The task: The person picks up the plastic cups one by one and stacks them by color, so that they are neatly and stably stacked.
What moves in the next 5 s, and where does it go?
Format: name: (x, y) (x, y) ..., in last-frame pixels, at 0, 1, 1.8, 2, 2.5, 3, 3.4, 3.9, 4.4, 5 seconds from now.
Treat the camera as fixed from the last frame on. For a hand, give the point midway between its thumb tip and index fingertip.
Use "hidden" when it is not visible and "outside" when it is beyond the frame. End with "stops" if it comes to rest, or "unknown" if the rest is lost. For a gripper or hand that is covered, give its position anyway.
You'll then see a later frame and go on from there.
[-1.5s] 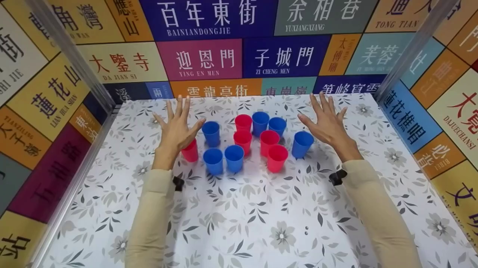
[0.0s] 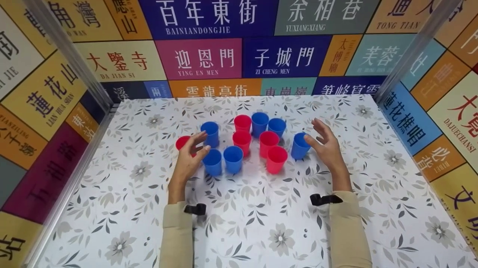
blue plastic cup: (213, 162) (212, 162) (213, 162) (212, 161) (213, 156) (217, 138) (235, 127) (257, 121) (293, 122) (301, 129)
left hand: (212, 136) (219, 151) (220, 152) (220, 151) (221, 146) (224, 128) (244, 117) (268, 113) (303, 115) (312, 121)
right hand: (315, 125) (307, 136) stops

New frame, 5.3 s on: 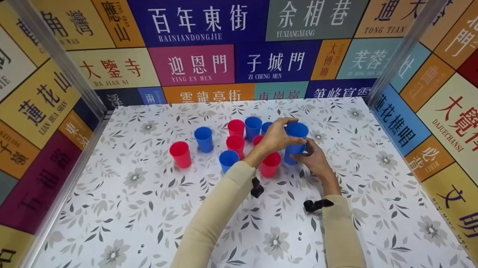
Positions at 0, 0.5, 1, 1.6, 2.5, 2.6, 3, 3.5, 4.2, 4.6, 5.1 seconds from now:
blue plastic cup: (297, 134) (298, 132) (295, 147) stops
blue plastic cup: (229, 160) (229, 160) (229, 160) (229, 160) (229, 160) (229, 160) (229, 160) (229, 160) (230, 164) (230, 164) (239, 161)
left hand: (306, 126) (307, 123) (306, 126) (294, 120) (256, 138) (252, 140) (236, 144) (231, 150) (234, 155) (235, 156) (245, 154)

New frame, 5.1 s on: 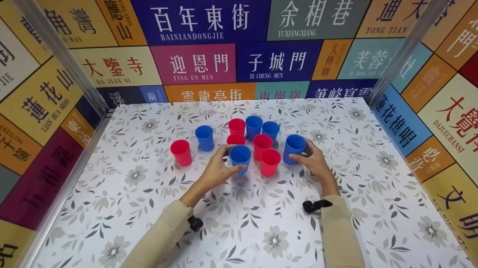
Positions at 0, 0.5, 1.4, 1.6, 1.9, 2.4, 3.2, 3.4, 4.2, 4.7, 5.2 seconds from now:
blue plastic cup: (240, 159) (254, 154) (282, 133) (287, 130) (294, 128) (301, 130) (296, 143) stops
left hand: (245, 153) (260, 148) (287, 126) (292, 122) (299, 120) (306, 122) (297, 126) (293, 126) (254, 127) (227, 124) (215, 127)

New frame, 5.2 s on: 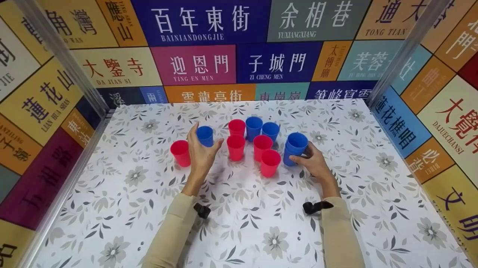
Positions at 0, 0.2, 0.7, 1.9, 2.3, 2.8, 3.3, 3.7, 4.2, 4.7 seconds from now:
blue plastic cup: (205, 136) (205, 136) (205, 136) (204, 137) (205, 132) (218, 117) (244, 111) (264, 111) (284, 119) (295, 124)
left hand: (215, 128) (214, 128) (211, 127) (210, 129) (212, 124) (225, 108) (251, 102) (271, 101) (292, 107) (302, 113)

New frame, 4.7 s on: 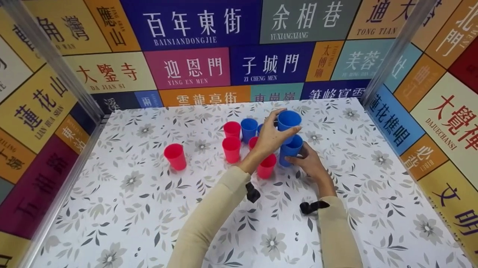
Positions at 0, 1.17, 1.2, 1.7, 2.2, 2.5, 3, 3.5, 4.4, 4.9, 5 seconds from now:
blue plastic cup: (289, 125) (293, 141) stops
blue plastic cup: (249, 129) (249, 129) (249, 129) (249, 129) (249, 129) (249, 129) (249, 129) (249, 128) (250, 120) (247, 117) (248, 116)
left hand: (296, 113) (279, 115) (277, 115) (259, 107) (254, 112) (254, 114) (255, 119) (255, 120) (256, 112) (254, 110) (255, 109)

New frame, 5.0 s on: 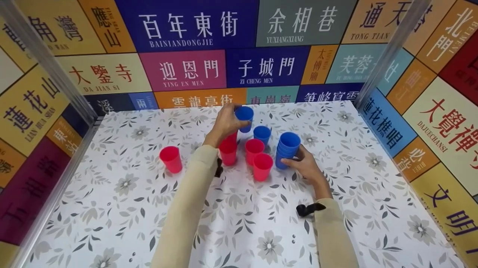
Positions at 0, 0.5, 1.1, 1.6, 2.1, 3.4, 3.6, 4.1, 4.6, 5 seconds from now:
blue plastic cup: (244, 118) (257, 114) (282, 118) (291, 130) (289, 140) stops
left hand: (251, 111) (264, 106) (289, 110) (298, 123) (301, 126) (268, 125) (268, 126) (269, 129) (268, 128) (268, 122)

